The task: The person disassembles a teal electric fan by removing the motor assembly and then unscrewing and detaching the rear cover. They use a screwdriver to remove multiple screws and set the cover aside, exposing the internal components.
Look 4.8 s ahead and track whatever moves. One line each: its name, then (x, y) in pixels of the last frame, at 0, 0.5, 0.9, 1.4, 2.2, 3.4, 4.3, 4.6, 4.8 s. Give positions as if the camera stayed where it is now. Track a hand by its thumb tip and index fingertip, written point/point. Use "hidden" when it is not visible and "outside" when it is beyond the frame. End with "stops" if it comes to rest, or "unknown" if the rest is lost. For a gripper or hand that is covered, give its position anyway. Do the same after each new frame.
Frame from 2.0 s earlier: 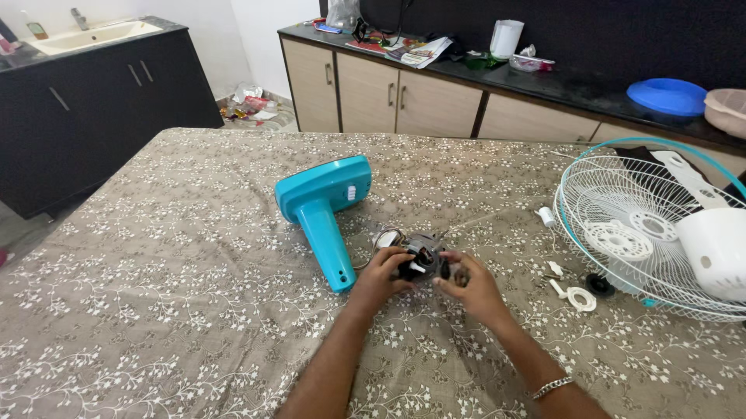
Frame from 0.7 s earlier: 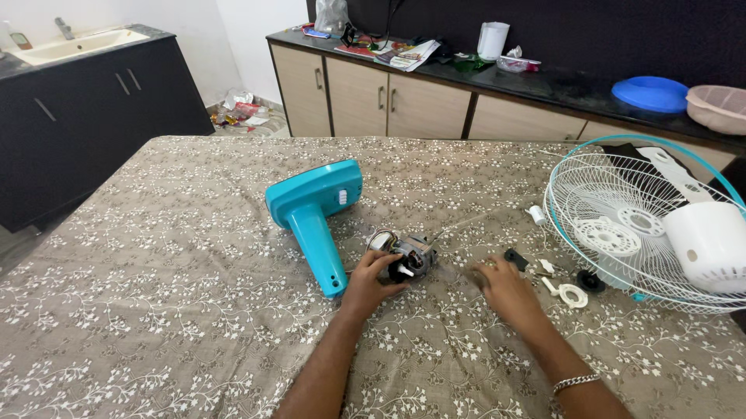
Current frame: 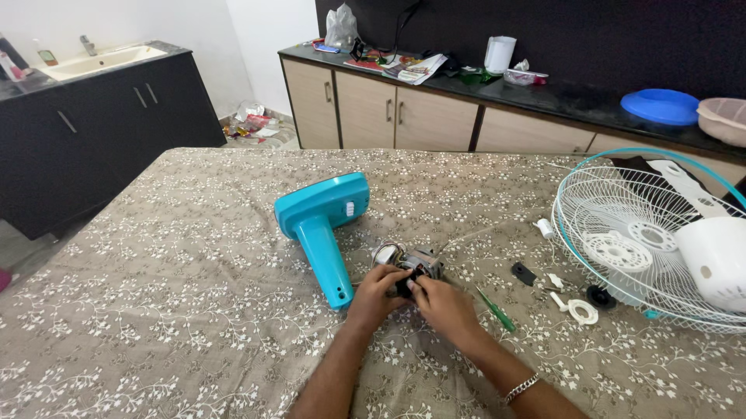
white plastic shaft pin: (422, 277) (428, 271) (429, 284) (433, 288) hidden (468, 276) (442, 288) (459, 265) (524, 239)
small white plastic gear: hidden hidden (406, 275) (407, 275) (410, 278) (440, 278) (448, 292) (464, 272) (523, 245)
left hand: (407, 301)/(409, 270) (409, 293)/(404, 262) (413, 292)/(405, 261) (410, 297)/(400, 264) (404, 293)/(397, 261) (443, 288)/(439, 274) (444, 300)/(443, 280) (451, 306)/(436, 259) (449, 298)/(445, 270)
right hand: (414, 286)/(418, 291) (443, 281)/(434, 287) (443, 285)/(432, 280) (417, 291)/(418, 285) (412, 290)/(417, 280) (488, 266)/(470, 271) (456, 289)/(448, 301) (475, 276)/(461, 285) (525, 258)/(511, 259)

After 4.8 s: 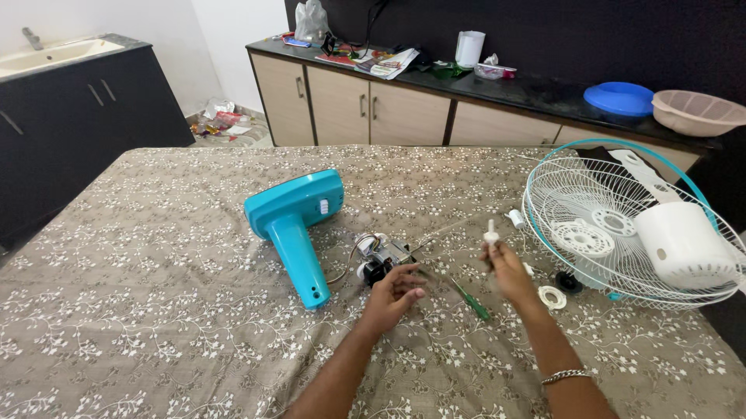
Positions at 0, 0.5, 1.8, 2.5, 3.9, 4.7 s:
metal fan motor assembly: (385, 258) (385, 258) (387, 268) (397, 268) stops
green-handled screwdriver: (471, 300) (471, 300) (466, 288) (468, 289) (476, 281) (466, 289)
white plastic shaft pin: (491, 232) (513, 251) (503, 259) stops
small white plastic gear: (491, 237) (516, 255) (505, 260) stops
left hand: (421, 294)/(416, 267) (418, 292)/(419, 285) (390, 304)/(371, 274) (403, 308)/(389, 288) (371, 277)/(361, 264) (403, 304)/(390, 246)
right hand: (493, 249)/(479, 251) (525, 263)/(529, 266) (456, 288)/(462, 287) (452, 287)/(458, 288) (477, 278)/(472, 284) (455, 287)/(459, 288)

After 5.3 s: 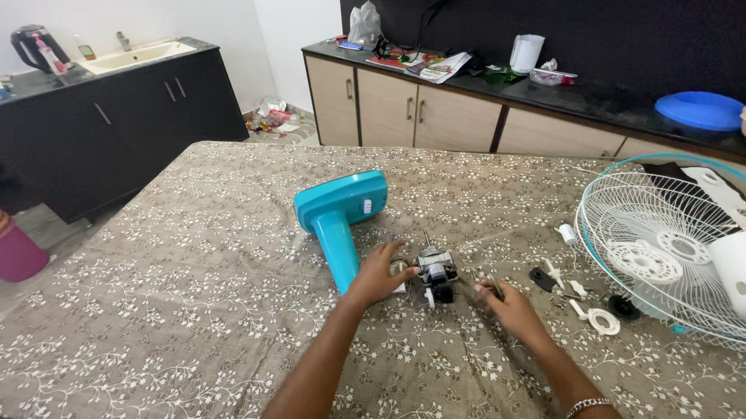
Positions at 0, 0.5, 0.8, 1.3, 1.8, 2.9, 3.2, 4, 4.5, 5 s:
metal fan motor assembly: (437, 274) (440, 276) (438, 278) (438, 278) (439, 279) (447, 279) (444, 277) (447, 267) (473, 261) (457, 237)
green-handled screwdriver: (493, 290) (474, 282) (473, 289) (471, 298) (471, 303) (478, 292) (479, 295) hidden hidden hidden
left hand: (418, 274)/(402, 243) (438, 261)/(425, 259) (437, 269)/(421, 253) (438, 300)/(423, 272) (436, 307)/(412, 277) (447, 258)/(423, 248) (420, 244)/(403, 235) (356, 248)/(348, 247) (365, 243)/(361, 244) (362, 239)/(363, 244)
right hand: (479, 290)/(479, 293) (455, 282)/(452, 281) (453, 285)/(452, 275) (459, 295)/(460, 277) (457, 299)/(458, 278) (466, 287)/(464, 297) (453, 292)/(474, 297) (452, 294)/(461, 271) (481, 280)/(495, 254) (460, 249)/(474, 223)

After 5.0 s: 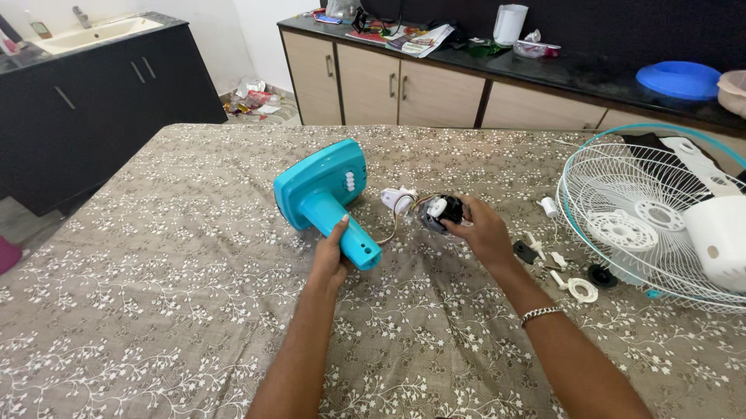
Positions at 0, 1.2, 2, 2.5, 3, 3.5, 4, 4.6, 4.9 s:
teal fan base with stand: (324, 200) (333, 211) (325, 213) (331, 215) (334, 223) (349, 246) (354, 253) (368, 256) (368, 256)
metal fan motor assembly: (441, 213) (452, 236) (450, 245) (445, 240) (439, 236) (419, 215) stops
green-handled screwdriver: hidden hidden hidden hidden hidden hidden hidden (420, 253) (414, 275)
left hand: (345, 219)/(347, 223) (357, 239)/(351, 236) (354, 244)/(358, 238) (359, 245)/(360, 238) (366, 246)/(362, 240) (399, 255)/(386, 246) (404, 259)/(390, 254) (430, 331)/(427, 306) (328, 225)/(323, 189)
right hand: (444, 225)/(457, 198) (461, 260)/(472, 231) (460, 270)/(470, 254) (425, 251)/(455, 216) (430, 250)/(445, 217) (419, 235)/(417, 193) (421, 238)/(418, 198) (398, 253)/(416, 247) (392, 283)/(405, 280)

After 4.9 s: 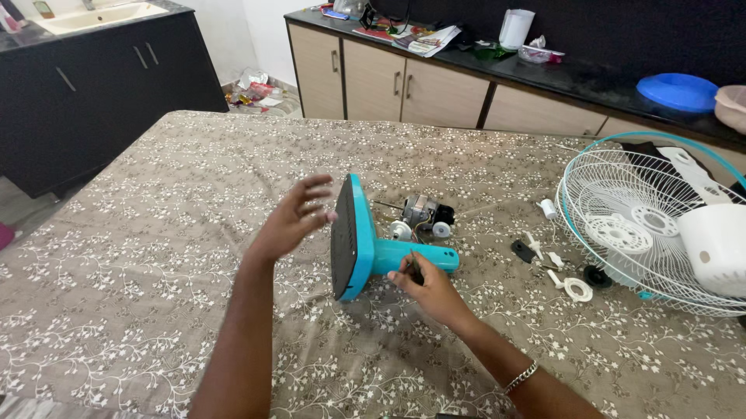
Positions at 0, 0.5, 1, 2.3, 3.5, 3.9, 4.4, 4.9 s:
teal fan base with stand: (368, 248) (375, 256) (427, 287) (430, 242) (428, 234) (434, 234) (438, 233) (440, 232)
metal fan motor assembly: (424, 214) (424, 214) (424, 214) (351, 191) (341, 200) stops
green-handled screwdriver: (411, 269) hidden hidden (496, 237) (504, 256) (452, 273) (436, 268) (415, 236)
left hand: (329, 217)/(324, 181) (354, 204)/(350, 189) (355, 205)/(369, 211) (352, 194)/(341, 195) (391, 229)/(375, 212) (393, 229)/(384, 218) (395, 233)/(384, 211) (398, 225)/(388, 211)
right hand: (390, 275)/(402, 273) (376, 297)/(407, 252) (463, 306)/(470, 275) (472, 243)/(475, 219) (494, 264)/(495, 243) (442, 278)/(448, 254) (433, 274)/(435, 256) (406, 242)/(411, 228)

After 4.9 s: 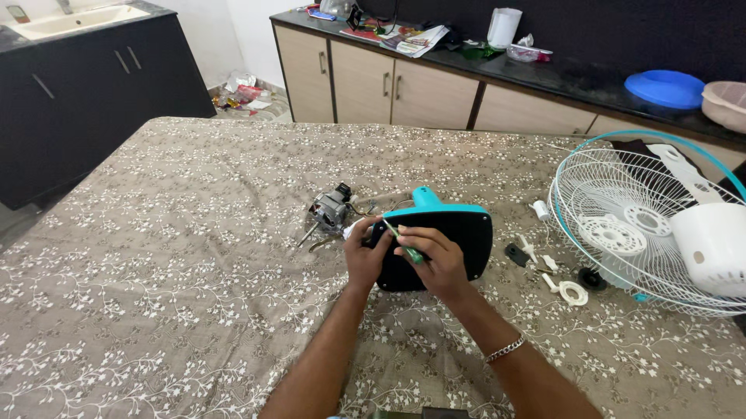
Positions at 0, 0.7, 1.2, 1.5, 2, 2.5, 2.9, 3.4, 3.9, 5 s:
green-handled screwdriver: (407, 247) (395, 261) (389, 260) (388, 249) (382, 243) stops
left hand: (390, 232)/(380, 218) (385, 234)/(376, 220) (383, 235)/(379, 225) (380, 234)/(379, 229) (383, 236)/(375, 221) (378, 236)/(371, 226) stops
right hand: (397, 253)/(403, 239) (385, 265)/(395, 252) (383, 265)/(387, 251) (391, 266)/(382, 253) (382, 273)/(376, 260) stops

